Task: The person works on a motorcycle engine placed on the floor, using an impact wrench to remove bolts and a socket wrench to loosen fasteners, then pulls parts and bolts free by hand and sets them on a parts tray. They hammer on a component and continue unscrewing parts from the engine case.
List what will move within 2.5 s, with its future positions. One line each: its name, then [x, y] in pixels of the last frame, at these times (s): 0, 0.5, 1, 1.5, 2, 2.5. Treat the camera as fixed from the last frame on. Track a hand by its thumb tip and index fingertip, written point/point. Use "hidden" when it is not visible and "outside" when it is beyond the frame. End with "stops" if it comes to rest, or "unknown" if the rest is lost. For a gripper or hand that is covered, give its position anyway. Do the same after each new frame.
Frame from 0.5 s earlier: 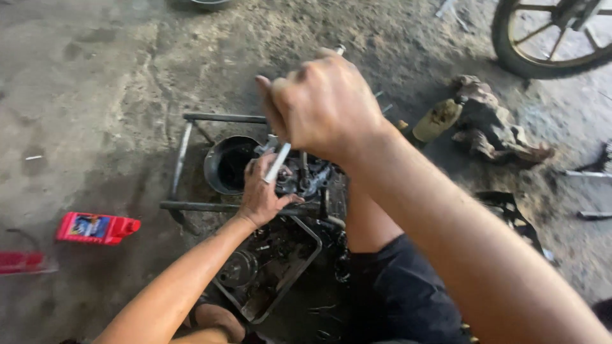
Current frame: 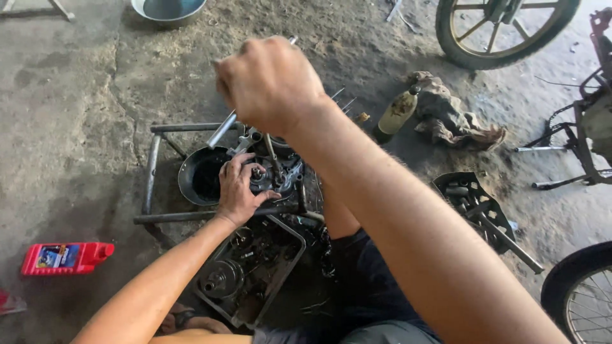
T-handle socket wrench: [263, 119] [260, 123] [247, 114] [250, 93] [253, 90] [377, 97]
left hand: [280, 194]/[260, 170] [274, 194]/[256, 167] [275, 193]/[256, 169] [275, 194]/[256, 168] [274, 176]/[265, 165] [336, 193]/[333, 190]
right hand: [226, 79]/[249, 89] [223, 60]/[238, 67] [248, 39]/[249, 118] [243, 28]/[221, 78] [252, 132]/[260, 128] [364, 113]/[361, 133]

